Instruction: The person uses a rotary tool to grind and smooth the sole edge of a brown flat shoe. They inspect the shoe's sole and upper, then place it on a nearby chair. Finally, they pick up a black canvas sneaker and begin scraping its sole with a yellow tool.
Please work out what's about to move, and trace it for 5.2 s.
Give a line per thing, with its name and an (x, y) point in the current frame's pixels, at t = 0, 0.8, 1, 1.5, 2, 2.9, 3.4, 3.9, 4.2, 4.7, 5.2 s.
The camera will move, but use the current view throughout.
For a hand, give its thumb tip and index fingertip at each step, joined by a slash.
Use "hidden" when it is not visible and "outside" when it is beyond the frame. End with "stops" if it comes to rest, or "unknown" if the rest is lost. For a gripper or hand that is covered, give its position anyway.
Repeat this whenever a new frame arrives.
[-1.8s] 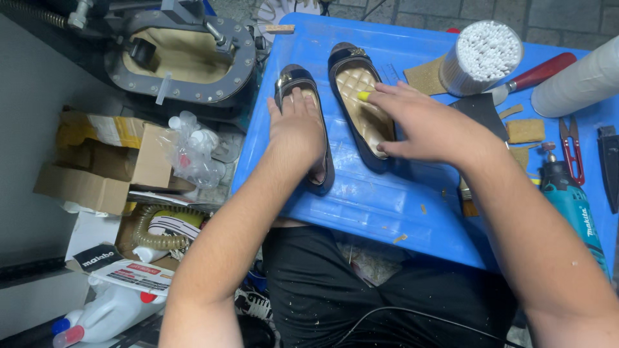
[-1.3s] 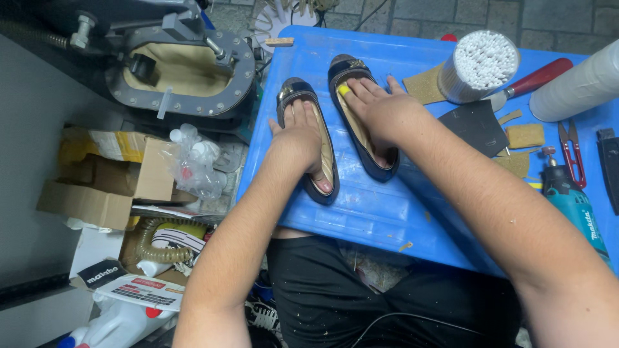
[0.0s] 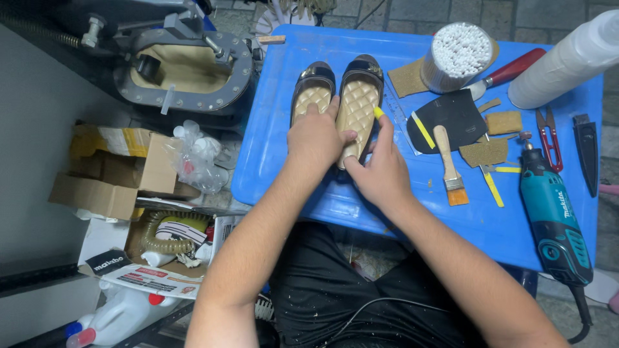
brown flat shoe (left of pair): (312, 104) (378, 100) (456, 135) (580, 205) (579, 220) (584, 250) (566, 277) (566, 277) (566, 277) (566, 277) hidden
brown flat shoe (right of pair): (358, 108) (338, 147) (375, 175) (484, 223) (505, 238) (521, 264) (537, 304) (537, 304) (537, 304) (537, 304) hidden
black canvas sneaker: hidden outside outside outside outside (503, 347) outside outside (549, 150) (278, 101) (295, 109)
left hand: (349, 136)/(334, 100) (435, 155)/(431, 132) (551, 209)/(553, 185) outside outside outside (508, 121)/(524, 121) (339, 181)/(348, 175) (349, 202)/(361, 172) (321, 179)/(327, 185) (265, 218)/(289, 231)
right hand: (352, 162)/(383, 121) outside outside outside outside (436, 328)/(451, 335) (459, 343)/outside (505, 334)/(529, 330) (490, 206)/(523, 215) (338, 148)/(359, 160) (415, 127)/(439, 105)

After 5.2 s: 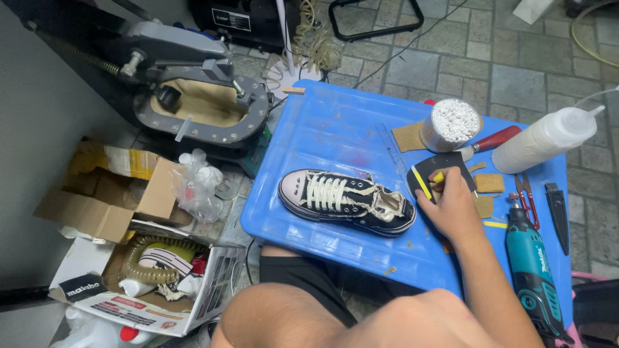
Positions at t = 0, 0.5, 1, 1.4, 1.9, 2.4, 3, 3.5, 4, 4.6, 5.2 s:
black canvas sneaker: (346, 201) (346, 201) (364, 195) (369, 184) (370, 176) (372, 185) (346, 191) (370, 198) (374, 192) (370, 185) (366, 195)
thin yellow scraping tool: (421, 182) (417, 174) (427, 174) (454, 165) (448, 165) (454, 162) (452, 164) (456, 163) (398, 185) (403, 177) (399, 191)
left hand: (365, 300)/(378, 309) (258, 325)/(268, 328) (380, 220)/(388, 170) (390, 195)/(392, 157) (399, 168)/(392, 149) (401, 184)/(393, 146) (358, 162)/(323, 158) (354, 185)/(336, 173) (365, 186)/(344, 159) (354, 185)/(339, 173) (345, 186)/(338, 182)
right hand: (419, 189)/(440, 174) (419, 182)/(435, 172) (426, 179)/(443, 168) (452, 166)/(470, 160) (455, 163)/(470, 161) (456, 163)/(476, 163) (453, 165)/(475, 166) (457, 168)/(485, 168) (403, 186)/(421, 188) (410, 178)/(428, 174) (406, 191)/(425, 190)

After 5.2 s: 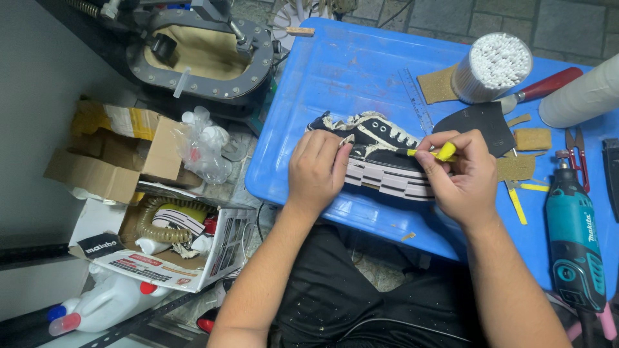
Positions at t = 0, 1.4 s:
thin yellow scraping tool: (414, 153) (373, 154)
right hand: (422, 152)/(445, 150) (389, 161)/(395, 155)

